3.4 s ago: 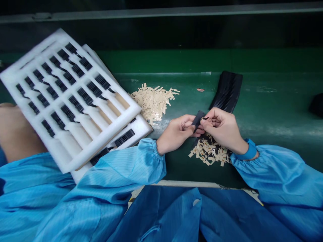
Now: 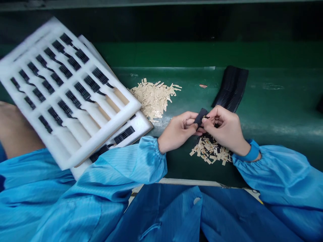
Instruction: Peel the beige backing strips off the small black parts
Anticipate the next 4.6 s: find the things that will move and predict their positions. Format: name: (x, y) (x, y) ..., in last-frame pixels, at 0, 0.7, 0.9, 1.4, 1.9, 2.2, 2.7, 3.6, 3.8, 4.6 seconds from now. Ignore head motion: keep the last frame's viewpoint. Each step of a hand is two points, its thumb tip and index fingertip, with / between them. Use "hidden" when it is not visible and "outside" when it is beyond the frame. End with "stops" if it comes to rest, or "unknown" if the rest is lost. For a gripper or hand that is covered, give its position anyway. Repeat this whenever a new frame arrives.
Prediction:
flat black plastic plate: (200, 118) (196, 118) (193, 116) (197, 119) (198, 121) (199, 121) (200, 121) (197, 123) (196, 121) (199, 120)
small black flexible part: (206, 117) (201, 116) (197, 113) (201, 116) (205, 118) (206, 119) (206, 120) hidden hidden hidden
left hand: (205, 125)/(205, 121) (203, 120)/(198, 120) (201, 116)/(195, 118) (198, 123)/(199, 119) (207, 128)/(199, 126) (211, 128)/(199, 126) (209, 128)/(200, 126) (198, 125)/(200, 121) (197, 125)/(199, 122) (202, 125)/(202, 122)
right hand: (204, 121)/(209, 123) (217, 113)/(215, 110) (213, 113)/(211, 114) (204, 119)/(204, 115) (205, 123)/(207, 123) (206, 123)/(208, 123) (206, 124)/(209, 124) (205, 120)/(209, 122) (206, 119)/(213, 108) (205, 119)/(209, 120)

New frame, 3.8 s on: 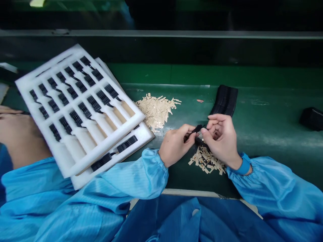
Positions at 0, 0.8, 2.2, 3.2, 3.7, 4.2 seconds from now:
flat black plastic plate: (194, 132) (197, 131) (197, 132) (198, 130) (200, 144) (202, 136)
left hand: (195, 135)/(196, 132) (199, 135)/(199, 132) (198, 131)/(197, 131) (200, 131)/(198, 130) (202, 140)/(200, 142) (200, 134)/(197, 135)
right hand: (203, 130)/(209, 120) (202, 130)/(206, 131) (206, 128)/(207, 126) (208, 122)/(204, 118) (212, 134)/(204, 143) (199, 140)/(196, 131)

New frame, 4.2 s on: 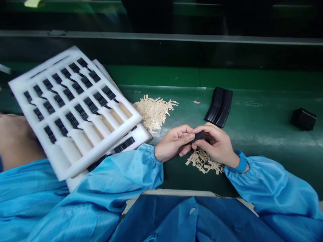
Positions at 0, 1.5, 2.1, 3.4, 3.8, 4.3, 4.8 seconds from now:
flat black plastic plate: (198, 137) (209, 71) (209, 71) hidden hidden hidden hidden
small black flexible part: hidden hidden hidden (197, 139) (201, 132) (196, 134) (196, 137)
left hand: (197, 135)/(194, 137) (190, 125)/(194, 132) (191, 126)/(194, 132) (188, 128)/(186, 127) (191, 127)/(190, 129) (196, 133)/(188, 139) (192, 132)/(190, 131)
right hand: (195, 141)/(193, 133) (218, 121)/(218, 119) (220, 122)/(217, 119) (203, 137)/(199, 138) (204, 131)/(200, 133) (202, 139)/(198, 138) (197, 138)/(197, 140)

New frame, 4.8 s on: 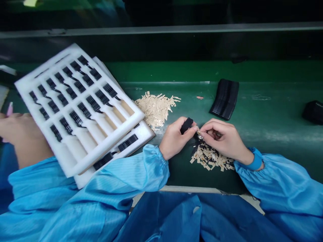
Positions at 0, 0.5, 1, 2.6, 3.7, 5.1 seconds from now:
flat black plastic plate: (186, 126) (187, 128) (174, 117) hidden (192, 131) (196, 125)
small black flexible part: (199, 133) (199, 133) (202, 123) hidden (198, 131) (201, 123)
beige backing strip: (199, 133) (198, 132) (184, 114) hidden hidden hidden
left hand: (196, 128)/(194, 127) (195, 131)/(197, 130) (182, 119)/(177, 125) unknown
right hand: (201, 134)/(201, 135) (202, 132)/(201, 133) (206, 126)/(206, 128) (195, 119)/(193, 120) (200, 126)/(203, 134) (203, 125)/(202, 126)

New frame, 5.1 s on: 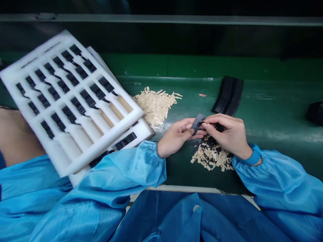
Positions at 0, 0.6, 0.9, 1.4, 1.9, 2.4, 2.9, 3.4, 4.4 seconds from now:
small black flexible part: (203, 122) (202, 123) (202, 122) (200, 126) (196, 121) (200, 125) (204, 126) (204, 125) hidden
left hand: (201, 129)/(203, 120) (201, 129)/(203, 120) (200, 130)/(203, 120) (203, 128)/(200, 124) (199, 122)/(193, 125) (198, 131)/(196, 126) (205, 135)/(198, 130) (200, 134)/(198, 128) (202, 131)/(199, 127)
right hand: (205, 125)/(204, 126) (205, 125)/(203, 126) (204, 125)/(203, 126) (204, 130)/(200, 127) (211, 121)/(207, 115) (203, 128)/(202, 128) (206, 129)/(209, 133) (205, 129)/(208, 132) (204, 124)/(208, 127)

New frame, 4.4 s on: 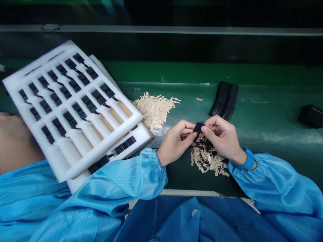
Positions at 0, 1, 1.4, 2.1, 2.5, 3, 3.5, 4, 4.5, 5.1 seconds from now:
flat black plastic plate: (197, 130) (201, 132) (203, 131) (202, 128) (208, 140) (209, 138) (202, 135) (202, 134) (238, 67) (238, 67)
left hand: (200, 134)/(197, 130) (198, 132)/(197, 132) (199, 132)/(199, 131) (197, 130)/(198, 128) (203, 139)/(200, 139) (203, 138)/(198, 138) (201, 135)/(203, 129) (199, 130)/(198, 131) (193, 124)/(197, 128) (196, 126)/(198, 126)
right hand: (201, 128)/(205, 130) (208, 125)/(209, 125) (208, 121)/(210, 125) (208, 117)/(206, 118) (208, 129)/(202, 138) (201, 137)/(197, 134) (203, 135)/(194, 129) (207, 128)/(200, 125) (223, 110)/(227, 111) (218, 118)/(219, 119)

